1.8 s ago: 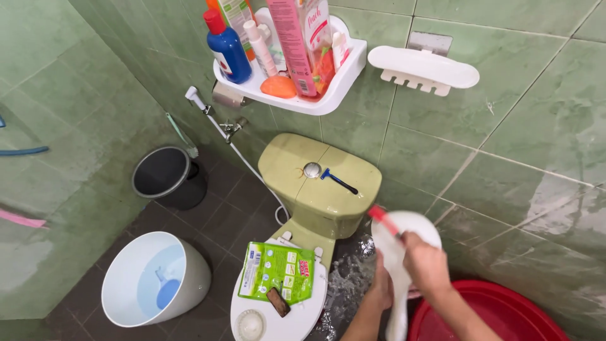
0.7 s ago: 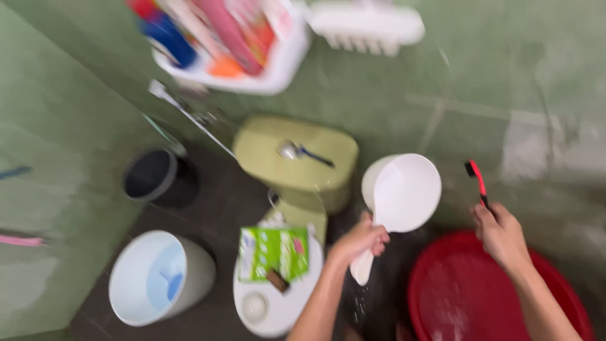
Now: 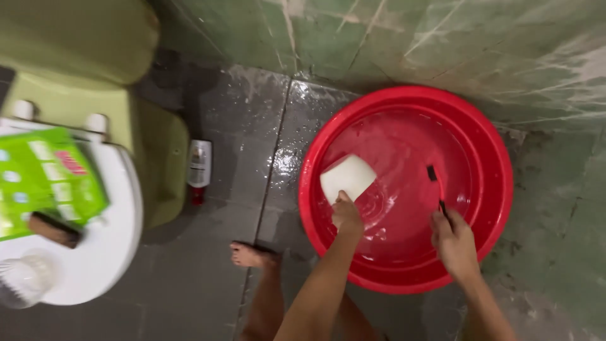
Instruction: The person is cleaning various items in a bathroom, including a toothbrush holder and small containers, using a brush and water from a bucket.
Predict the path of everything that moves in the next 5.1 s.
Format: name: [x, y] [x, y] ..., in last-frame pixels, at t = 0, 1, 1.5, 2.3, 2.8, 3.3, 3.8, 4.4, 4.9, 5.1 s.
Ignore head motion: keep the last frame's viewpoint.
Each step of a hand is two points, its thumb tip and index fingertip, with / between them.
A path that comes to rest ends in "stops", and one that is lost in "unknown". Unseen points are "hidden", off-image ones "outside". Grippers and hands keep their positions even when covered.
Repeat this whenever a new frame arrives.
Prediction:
white plastic water dipper: [347, 180] [258, 105] hidden hidden hidden hidden hidden hidden outside outside
red and black toothbrush: [441, 201] [403, 94] outside hidden hidden hidden hidden outside outside outside
left hand: [350, 212]/[338, 201] [244, 177]/[247, 146] unknown
right hand: [438, 214]/[432, 220] [393, 111]/[381, 117] outside unknown

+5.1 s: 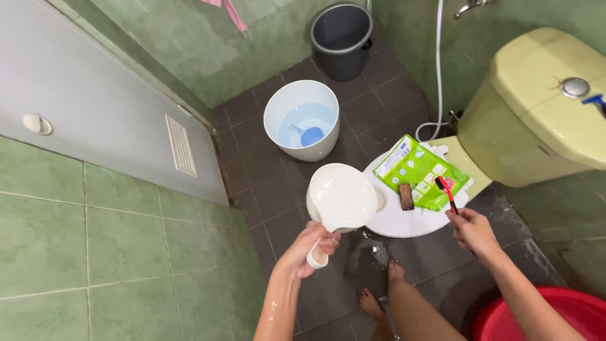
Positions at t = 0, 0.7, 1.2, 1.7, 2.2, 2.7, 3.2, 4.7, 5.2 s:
white plastic water dipper: [341, 200] [378, 131] [405, 71] [327, 96] [302, 135] stops
red and black toothbrush: [453, 205] [421, 128] [443, 117] [410, 121] [421, 168] [425, 258] [512, 210] outside outside
blue and black razor: [599, 104] [599, 104] [599, 104] [599, 104] [599, 104] [599, 104] [599, 104] outside outside
left hand: [329, 228]/[324, 224] [376, 141]/[364, 139] [375, 97]/[377, 82] [329, 113]/[323, 110] [351, 176]/[354, 177] [364, 231]/[367, 224] [447, 186]/[456, 178] outside outside
right hand: [449, 212]/[450, 217] [409, 125]/[411, 131] [427, 112]/[425, 117] [399, 119]/[396, 122] [407, 165]/[410, 170] [407, 252]/[411, 259] [486, 207]/[495, 215] outside outside

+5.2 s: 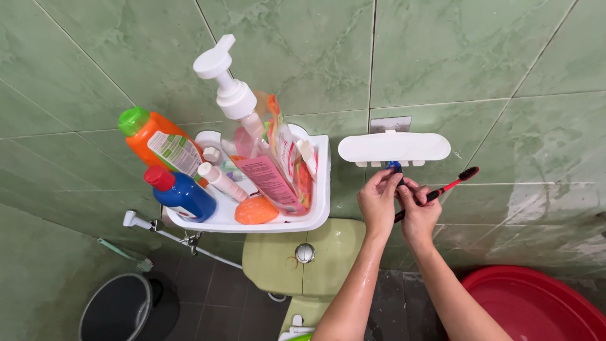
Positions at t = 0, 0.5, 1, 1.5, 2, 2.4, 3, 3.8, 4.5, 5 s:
red and black toothbrush: [437, 192] [434, 191] [435, 191] [436, 191] [432, 190] [434, 206] [323, 247] [289, 235] [312, 240] [329, 245]
blue and black razor: [398, 172] [396, 172] [400, 169] [399, 168] [398, 168] [384, 163] stops
orange soap bar: [257, 210] [257, 210] [257, 210] [257, 210] [257, 210] [257, 210] [257, 210] [257, 210] [257, 210] [238, 204]
left hand: [398, 175]/[395, 170] [390, 175]/[401, 168] [400, 173]/[406, 175] [398, 170]/[404, 169] [400, 172]/[403, 169] [398, 191]/[391, 176] [331, 251]/[343, 240] [297, 227]/[303, 227] [258, 217]/[261, 204] [252, 171]/[241, 161]
right hand: [404, 188]/[418, 199] [398, 186]/[415, 197] [401, 186]/[416, 198] [403, 184]/[418, 200] [402, 185]/[416, 200] [402, 198]/[419, 213] [327, 261]/[329, 248] [306, 253]/[302, 241] [285, 233]/[284, 221] [257, 179]/[259, 164]

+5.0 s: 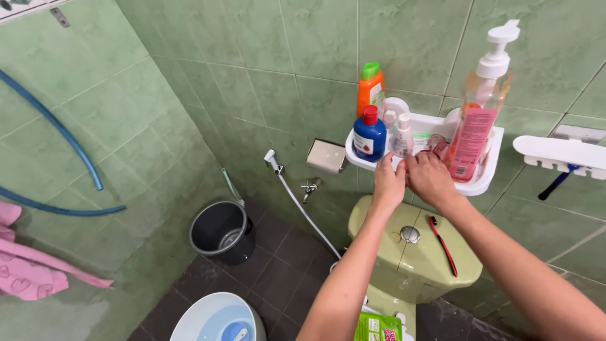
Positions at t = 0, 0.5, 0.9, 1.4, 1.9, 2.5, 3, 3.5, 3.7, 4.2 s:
orange soap bar: [413, 171] [399, 166] [584, 141] [585, 160] outside outside outside outside hidden hidden
left hand: [402, 161]/[392, 151] [403, 160]/[398, 150] [551, 179]/[540, 139] [558, 199]/[546, 165] [497, 213]/[491, 185] [378, 260]/[375, 242] [421, 277]/[421, 263] outside outside unknown
right hand: [407, 169]/[412, 158] [415, 171]/[409, 158] [570, 157]/[573, 132] [570, 177]/[559, 153] [538, 180]/[573, 142] [442, 249]/[450, 231] [465, 265]/[476, 254] outside unknown

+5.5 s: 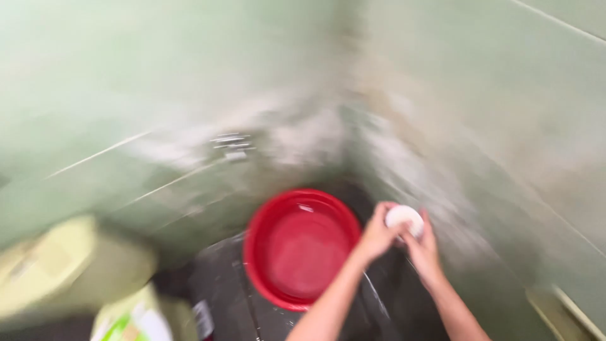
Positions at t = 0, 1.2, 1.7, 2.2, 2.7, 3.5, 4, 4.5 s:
red and black toothbrush: hidden [57, 236] outside outside outside outside outside outside
round white scalp brush: [403, 221] outside outside outside outside outside outside outside
left hand: [407, 223]/[399, 210] outside outside outside outside outside outside outside
right hand: [404, 231]/[418, 214] [94, 238]/[95, 222] outside outside outside outside outside outside

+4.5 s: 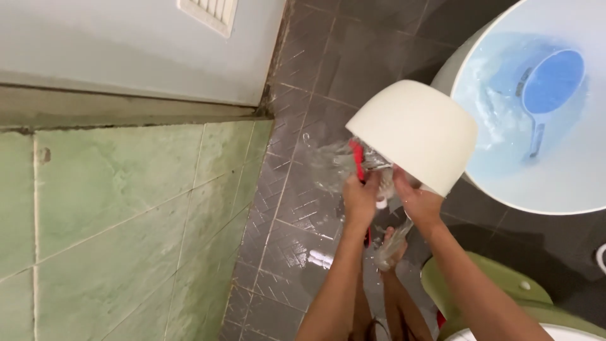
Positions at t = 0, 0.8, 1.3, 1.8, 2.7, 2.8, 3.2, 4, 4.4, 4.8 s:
white plastic water dipper: [415, 135] [495, 128] [592, 239] stops
red and black toothbrush: [363, 185] [339, 251] [414, 337] hidden hidden hidden hidden hidden hidden hidden
round white scalp brush: [383, 183] [368, 231] [408, 338] hidden hidden hidden hidden hidden hidden hidden
left hand: [380, 173]/[375, 176] [360, 226]/[356, 220] outside/[372, 301] unknown
right hand: [397, 167]/[410, 154] [451, 187]/[463, 168] outside/[434, 340] unknown

